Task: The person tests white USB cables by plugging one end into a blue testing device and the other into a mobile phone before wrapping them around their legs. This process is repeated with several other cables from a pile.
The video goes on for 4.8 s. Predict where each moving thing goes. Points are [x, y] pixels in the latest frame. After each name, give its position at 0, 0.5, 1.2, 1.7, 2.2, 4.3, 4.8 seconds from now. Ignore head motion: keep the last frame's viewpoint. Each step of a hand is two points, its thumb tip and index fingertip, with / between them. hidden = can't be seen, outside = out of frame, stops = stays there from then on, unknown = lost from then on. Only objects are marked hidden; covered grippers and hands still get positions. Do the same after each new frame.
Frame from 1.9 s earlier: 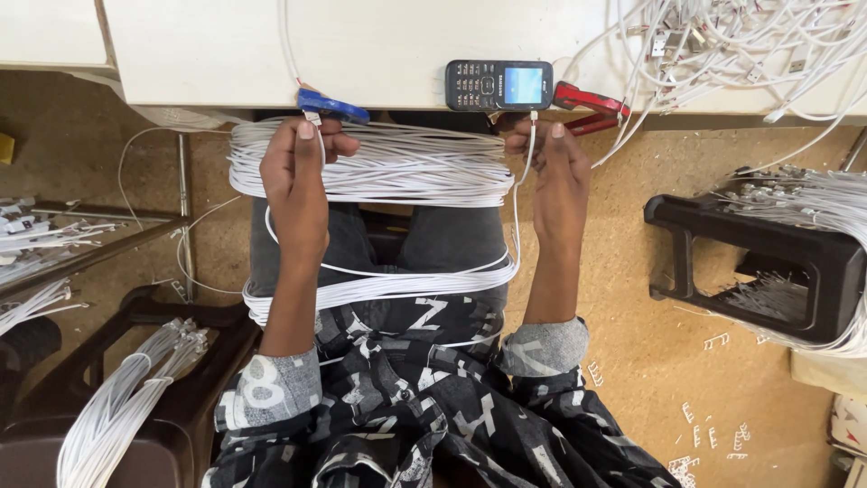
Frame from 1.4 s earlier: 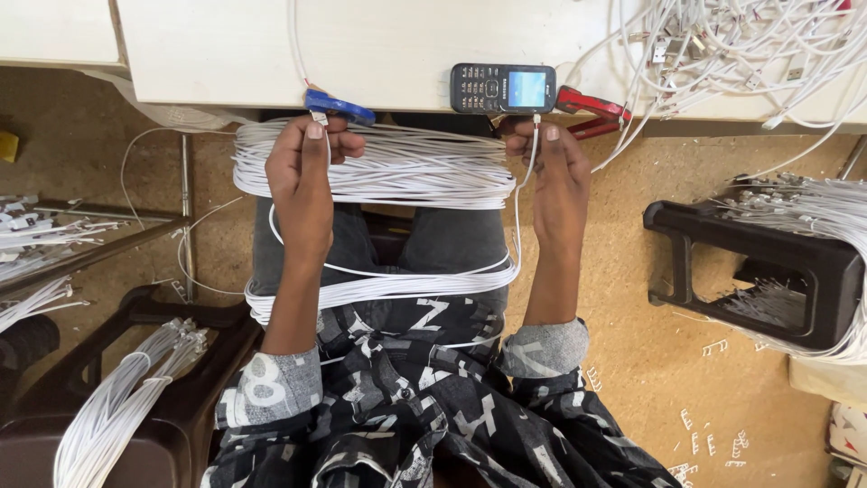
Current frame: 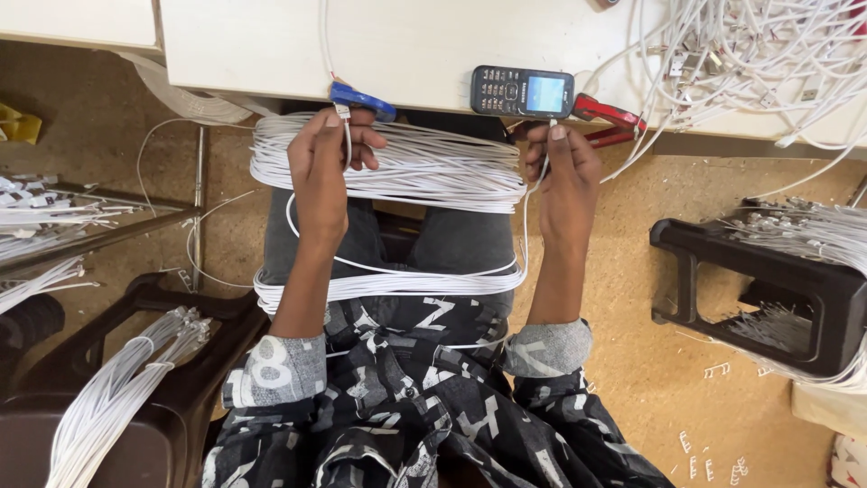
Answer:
white USB cable: [400, 275] [403, 272] [407, 272] [399, 273] [373, 175] hidden hidden
left hand: [333, 119]/[367, 122] [341, 110]/[367, 121] [347, 106]/[368, 131] [233, 171]/[243, 143] outside unknown
right hand: [561, 129]/[536, 136] [561, 129]/[535, 134] [558, 130]/[537, 133] [714, 204]/[719, 209] [690, 197]/[690, 198] [561, 229]/[547, 209] [379, 304]/[345, 292]

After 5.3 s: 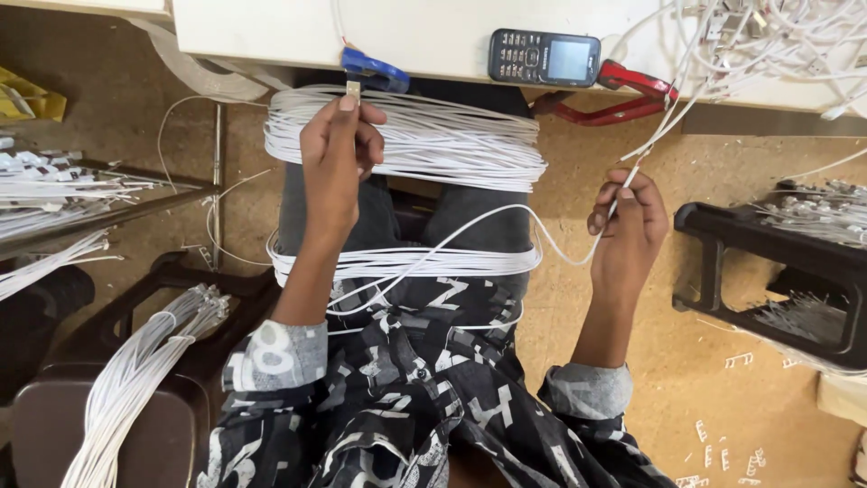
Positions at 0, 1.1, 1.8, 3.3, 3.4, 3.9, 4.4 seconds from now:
white USB cable: [423, 258] [441, 259] [451, 254] stops
left hand: [346, 99]/[377, 121] [354, 78]/[385, 96] [357, 78]/[386, 98] [356, 82]/[383, 102] [356, 81]/[384, 102] [351, 85]/[381, 99] [356, 93]/[380, 100]
right hand: [624, 190]/[616, 173] [572, 141]/[558, 138] [577, 103]/[563, 102] [586, 101]/[559, 113] [587, 98]/[557, 111] [598, 96]/[551, 108] [603, 104]/[563, 109]

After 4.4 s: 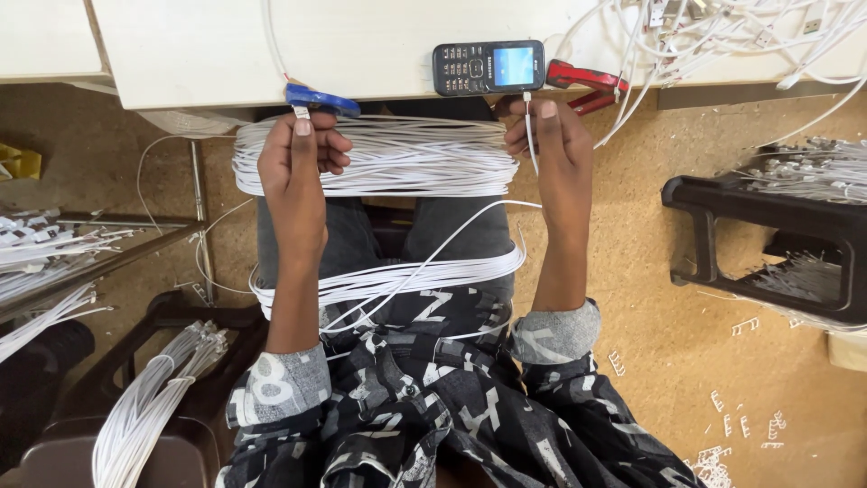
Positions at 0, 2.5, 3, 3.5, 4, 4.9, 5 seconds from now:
white USB cable: [421, 267] [378, 124] hidden hidden hidden hidden hidden
white USB cable: hidden hidden [374, 282] [372, 280] [361, 248] [421, 198] [419, 198]
left hand: [303, 122]/[330, 125] [28, 206]/[32, 194] [331, 246]/[341, 238] [237, 264]/[285, 233] outside/[25, 319] [304, 131]/[325, 119] [310, 123]/[334, 116]
right hand: [551, 102]/[515, 110] [739, 154]/[736, 143] [413, 275]/[407, 262] [475, 278]/[462, 260] [671, 189]/[660, 193] [648, 177]/[644, 160] [614, 168]/[598, 158]

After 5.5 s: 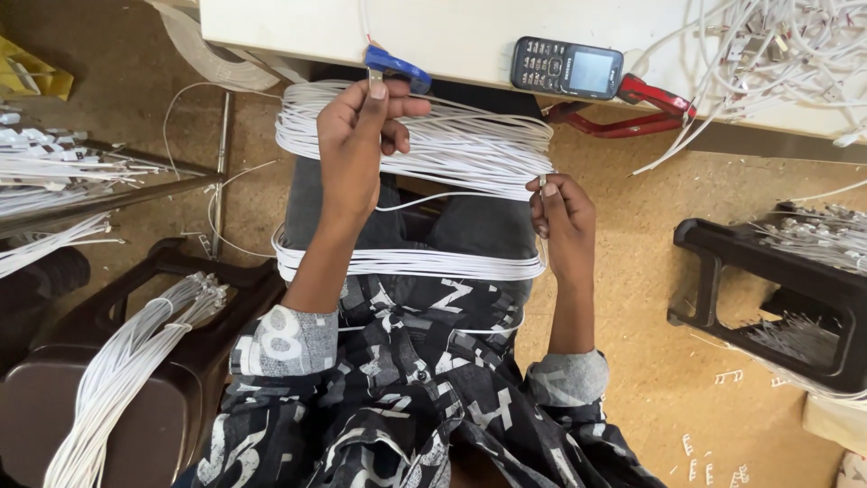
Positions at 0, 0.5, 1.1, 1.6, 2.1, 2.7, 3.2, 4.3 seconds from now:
left hand: [378, 85]/[404, 93] [378, 86]/[403, 110] [379, 76]/[405, 94] [376, 77]/[402, 98] [376, 76]/[401, 96] [366, 79]/[395, 95] [350, 83]/[383, 97] [354, 89]/[388, 100]
right hand: [548, 184]/[531, 190] [549, 183]/[529, 188] [581, 132]/[557, 141] [595, 117]/[565, 119] [600, 107]/[568, 119] [621, 108]/[566, 113] [623, 118]/[577, 116] [601, 116]/[572, 114]

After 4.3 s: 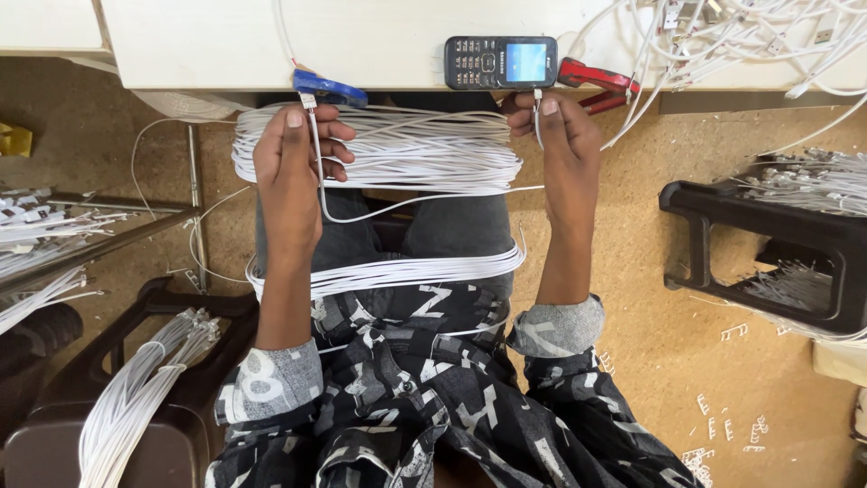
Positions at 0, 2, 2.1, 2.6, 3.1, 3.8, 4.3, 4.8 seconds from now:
white USB cable: [425, 197] [382, 183] [381, 176] hidden hidden hidden hidden hidden
white USB cable: [447, 336] [447, 336] [447, 336] [375, 325] [423, 314] [383, 261] [405, 265] [371, 268]
left hand: [291, 111]/[331, 116] [84, 191]/[67, 178] [98, 191]/[70, 178] [356, 340]/[358, 318] [380, 324]/[381, 306] [156, 272]/[142, 292] [128, 273]/[104, 231] unknown
right hand: [549, 99]/[523, 101] [718, 154]/[718, 147] [656, 171]/[679, 165] [498, 197]/[488, 186] [427, 324]/[389, 339] [700, 218]/[688, 218] [724, 258]/[714, 255] [682, 221]/[686, 201]

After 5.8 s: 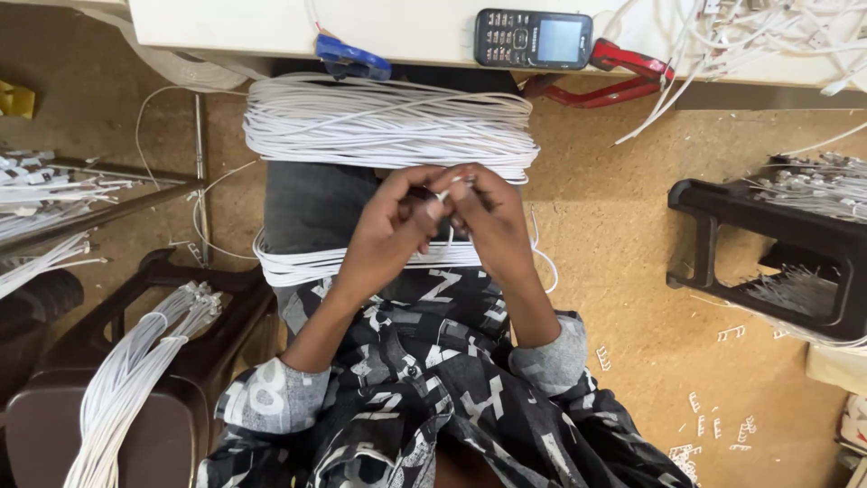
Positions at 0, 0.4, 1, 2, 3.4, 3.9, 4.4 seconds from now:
white USB cable: [536, 251] [642, 202] hidden hidden hidden hidden hidden
white USB cable: hidden hidden [421, 225] [391, 227] [367, 240] [383, 255] [393, 250]
left hand: [440, 208]/[442, 175] [401, 232]/[404, 202] [392, 245]/[389, 235] [53, 246]/[52, 234] [325, 105]/[333, 99] [319, 87]/[358, 97] [317, 89]/[350, 110]
right hand: [459, 182]/[443, 187] [676, 133]/[652, 118] [559, 230]/[513, 234] [769, 233]/[760, 224] [522, 166]/[519, 161] [511, 165]/[502, 165] [512, 161]/[501, 168]

